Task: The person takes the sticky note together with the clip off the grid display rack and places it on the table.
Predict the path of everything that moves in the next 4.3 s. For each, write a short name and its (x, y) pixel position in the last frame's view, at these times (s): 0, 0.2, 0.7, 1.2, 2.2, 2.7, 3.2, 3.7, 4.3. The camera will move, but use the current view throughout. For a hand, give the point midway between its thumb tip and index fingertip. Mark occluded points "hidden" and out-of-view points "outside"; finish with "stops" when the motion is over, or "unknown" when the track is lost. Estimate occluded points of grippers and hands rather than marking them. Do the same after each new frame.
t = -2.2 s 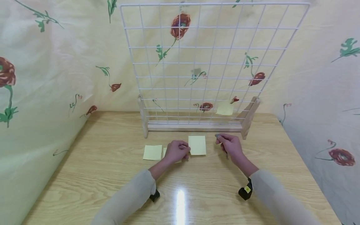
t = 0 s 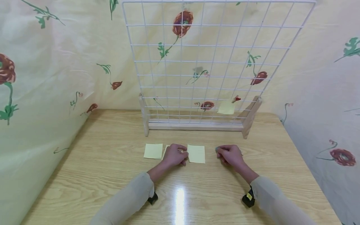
left hand: (193, 152) (193, 151) (195, 146) (205, 139) (220, 125) (222, 121) (226, 115) (229, 110) (229, 110)
right hand: (224, 149) (224, 149) (228, 141) (229, 136) (235, 122) (241, 116) (246, 103) (245, 98) (243, 97)

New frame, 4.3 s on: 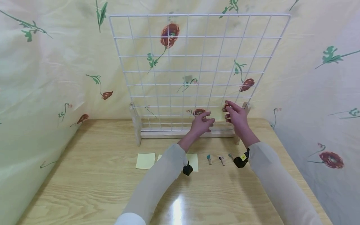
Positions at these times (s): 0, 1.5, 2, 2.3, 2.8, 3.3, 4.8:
yellow sticky note: (218, 115) (218, 119) (216, 123) (213, 126) (202, 132) (189, 136) (127, 150)
small red clip: (226, 106) (228, 108) (230, 111) (229, 114) (227, 122) (224, 132) (235, 152)
left hand: (219, 116) (217, 120) (215, 125) (212, 128) (201, 134) (187, 138) (125, 153)
right hand: (232, 103) (235, 104) (237, 108) (236, 110) (232, 119) (230, 129) (240, 148)

